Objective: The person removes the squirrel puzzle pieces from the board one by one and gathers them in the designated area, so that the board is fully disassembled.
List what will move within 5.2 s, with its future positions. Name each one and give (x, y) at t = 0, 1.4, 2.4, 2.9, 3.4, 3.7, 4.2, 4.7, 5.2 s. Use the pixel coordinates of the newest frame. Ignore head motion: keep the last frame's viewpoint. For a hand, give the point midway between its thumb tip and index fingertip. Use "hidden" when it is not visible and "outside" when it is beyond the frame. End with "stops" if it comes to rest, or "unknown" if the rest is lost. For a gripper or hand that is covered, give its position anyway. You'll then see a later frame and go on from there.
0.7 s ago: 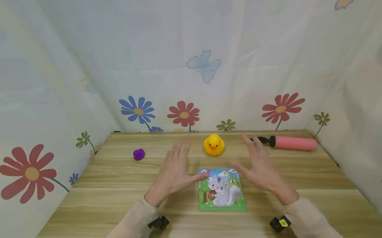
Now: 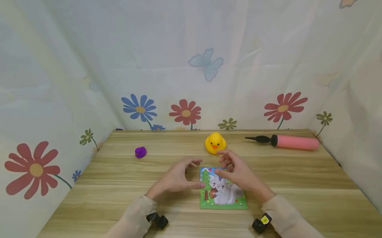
puzzle piece with treetop and sky: (209, 174) (209, 174) (210, 174) (209, 174) (209, 174) (210, 174) (210, 173) (213, 167) (232, 157)
left hand: (200, 170) (201, 180) stops
right hand: (212, 160) (205, 173) (205, 174) (207, 174) (206, 173) (207, 173) (207, 172) (211, 166) (229, 156)

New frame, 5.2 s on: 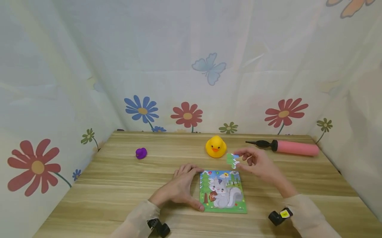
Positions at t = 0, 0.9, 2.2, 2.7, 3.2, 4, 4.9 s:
puzzle piece with treetop and sky: (233, 160) (275, 163) (281, 174) stops
right hand: (230, 159) (271, 160) (277, 170) (277, 171) (277, 171) (277, 170) (260, 141)

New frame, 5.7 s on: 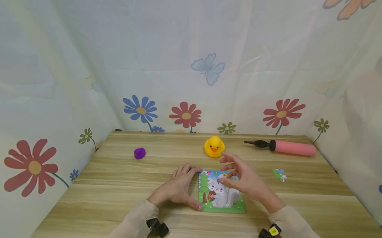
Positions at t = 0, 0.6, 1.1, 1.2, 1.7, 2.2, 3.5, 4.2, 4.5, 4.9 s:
puzzle piece with squirrel face and greenery: (210, 186) (210, 186) (210, 187) (210, 187) (210, 187) (210, 186) (212, 182) (249, 154) (269, 151) (284, 159)
right hand: (215, 165) (208, 180) (206, 188) (206, 188) (206, 188) (205, 188) (208, 180) (244, 154) (264, 151) (280, 160)

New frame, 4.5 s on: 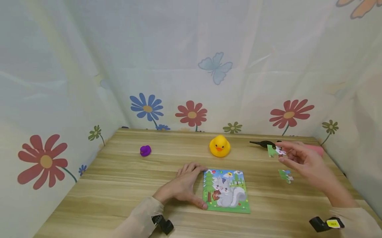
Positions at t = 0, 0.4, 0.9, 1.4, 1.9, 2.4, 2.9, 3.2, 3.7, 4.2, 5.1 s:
puzzle piece with squirrel face and greenery: (276, 151) (291, 160) (295, 181) (294, 193) stops
right hand: (271, 151) (287, 161) (288, 180) (287, 190) (287, 191) (287, 190) (287, 190) (287, 189) (288, 187) (293, 175) (254, 153)

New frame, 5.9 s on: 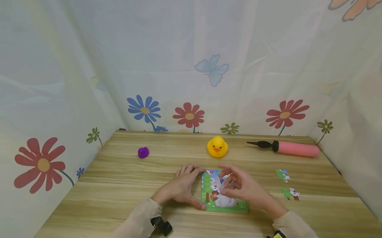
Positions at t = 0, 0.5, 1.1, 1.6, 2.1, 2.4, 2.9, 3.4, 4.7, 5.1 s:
puzzle piece with trunk and acorn: (211, 197) (211, 197) (212, 197) (212, 197) (211, 197) (212, 197) (213, 194) (231, 174) (296, 179) (298, 198)
right hand: (215, 176) (209, 187) (208, 196) (208, 196) (208, 196) (207, 196) (209, 192) (226, 173) (291, 176) (291, 194)

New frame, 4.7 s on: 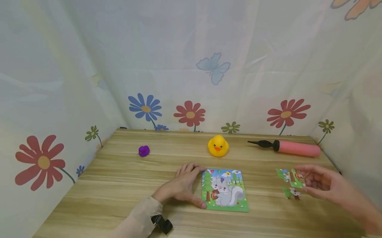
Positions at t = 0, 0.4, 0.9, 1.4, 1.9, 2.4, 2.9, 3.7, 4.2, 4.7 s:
puzzle piece with trunk and acorn: (297, 178) (299, 198) (299, 212) stops
right hand: (292, 176) (292, 193) (293, 208) (294, 209) (292, 209) (293, 204) (292, 183) (263, 140) (235, 143) (222, 158)

